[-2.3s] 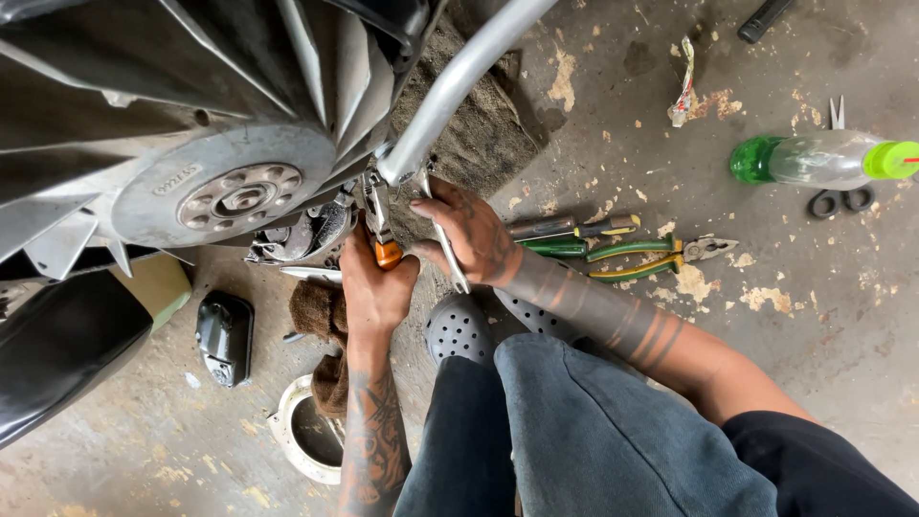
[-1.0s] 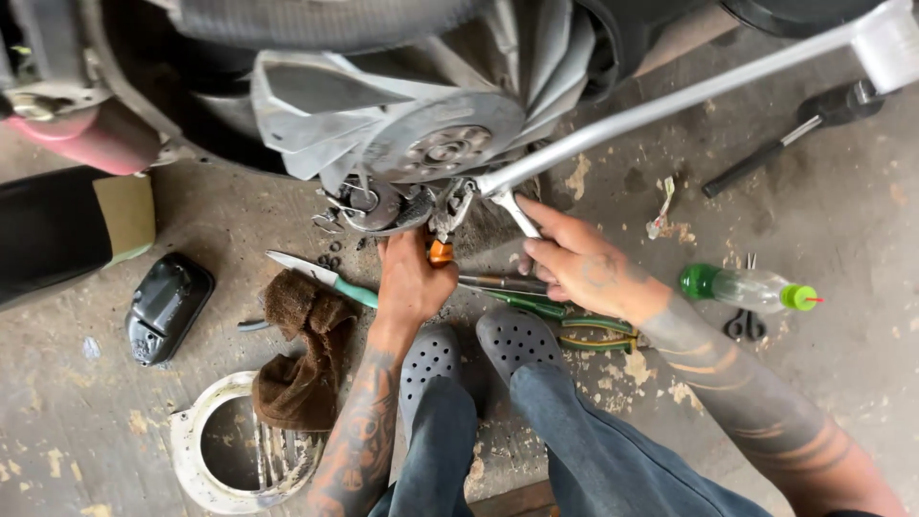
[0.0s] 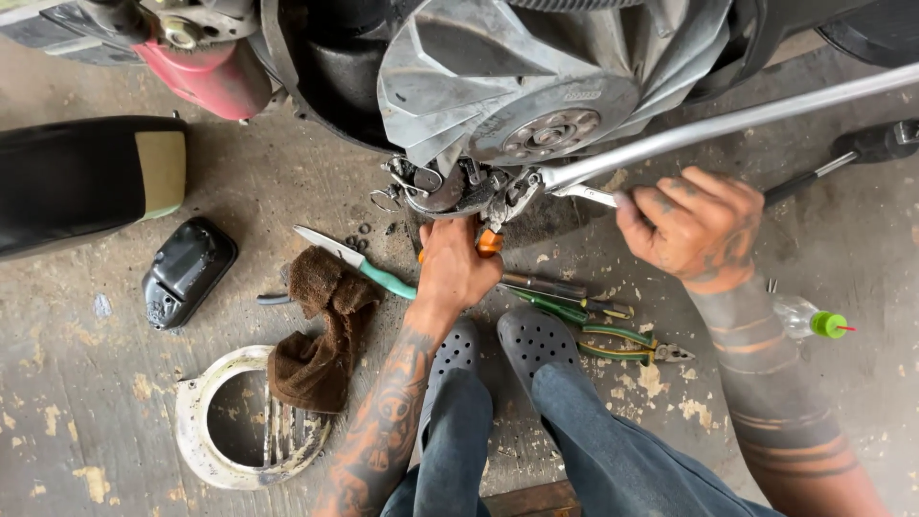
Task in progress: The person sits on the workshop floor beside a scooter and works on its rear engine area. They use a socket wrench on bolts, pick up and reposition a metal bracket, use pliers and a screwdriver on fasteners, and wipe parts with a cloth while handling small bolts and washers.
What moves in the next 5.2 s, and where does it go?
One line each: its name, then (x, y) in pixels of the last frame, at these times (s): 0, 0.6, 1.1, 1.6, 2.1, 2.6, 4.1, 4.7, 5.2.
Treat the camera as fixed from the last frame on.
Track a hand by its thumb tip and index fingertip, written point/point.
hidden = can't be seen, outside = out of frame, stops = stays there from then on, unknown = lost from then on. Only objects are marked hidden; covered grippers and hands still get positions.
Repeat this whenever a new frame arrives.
silver combination wrench: (620, 203) (643, 169) (650, 170) (658, 171) (561, 241) (558, 231) (587, 213) (630, 243) (561, 226)
left hand: (484, 258)/(481, 229) (490, 256)/(487, 247) (484, 255)/(488, 228) (489, 262)/(490, 233) (506, 270)/(494, 238) (506, 273)/(499, 230) (513, 264)/(514, 229) (508, 264)/(497, 252) (507, 267)/(497, 237)
right hand: (627, 182)/(648, 203) (763, 122)/(731, 90) (696, 103)/(681, 113) (673, 164)/(668, 148) (567, 252)/(551, 255) (567, 244)/(547, 249) (591, 202)/(572, 225) (613, 204)/(613, 226) (571, 232)/(547, 235)

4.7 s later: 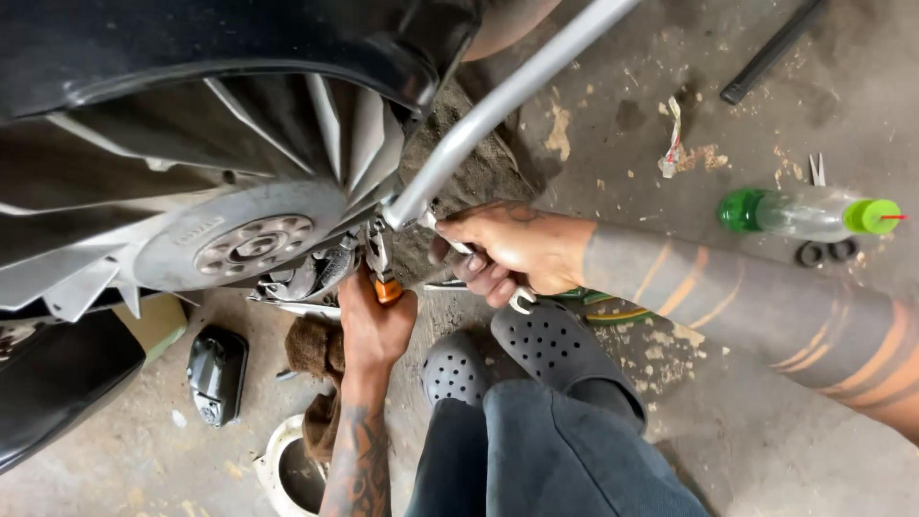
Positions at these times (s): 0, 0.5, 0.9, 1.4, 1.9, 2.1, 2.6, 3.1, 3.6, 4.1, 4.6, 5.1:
silver combination wrench: (471, 256) (426, 245) (423, 222) (421, 233) (418, 229) (412, 234) (417, 231) (412, 233) (416, 234) (426, 232) (419, 236) (412, 231)
left hand: (403, 295)/(393, 283) (402, 299)/(388, 269) (406, 307)/(395, 260) (402, 303)/(393, 260) (394, 307)/(387, 267) (387, 309)/(379, 268) (389, 307)/(377, 257) (388, 310)/(379, 262) (401, 299)/(404, 280) (400, 309)/(392, 279) (396, 310)/(391, 273) (390, 316)/(385, 274)
right hand: (437, 221)/(443, 248) (435, 249)/(418, 258) (435, 229)/(407, 233) (429, 241)/(403, 243) (431, 230)/(404, 229) (426, 240)/(402, 239) (421, 232)/(391, 229) (425, 242)/(395, 245) (429, 244)/(404, 251) (431, 240)/(414, 251) (433, 248)/(407, 251) (421, 235)/(399, 211)

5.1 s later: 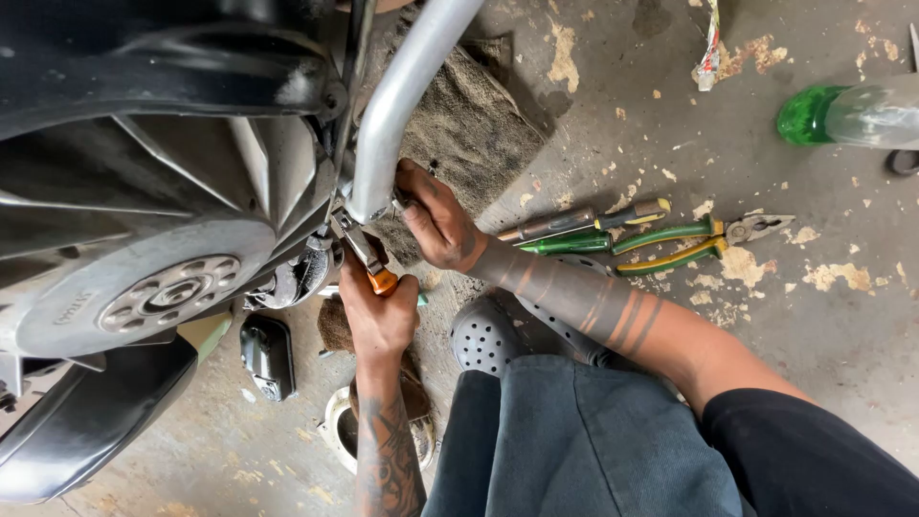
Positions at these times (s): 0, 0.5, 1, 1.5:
silver combination wrench: (398, 204) (392, 203) (402, 211) (417, 203)
left hand: (392, 292)/(381, 250) (391, 298)/(383, 254) (399, 290)/(390, 251) (409, 269)/(405, 266)

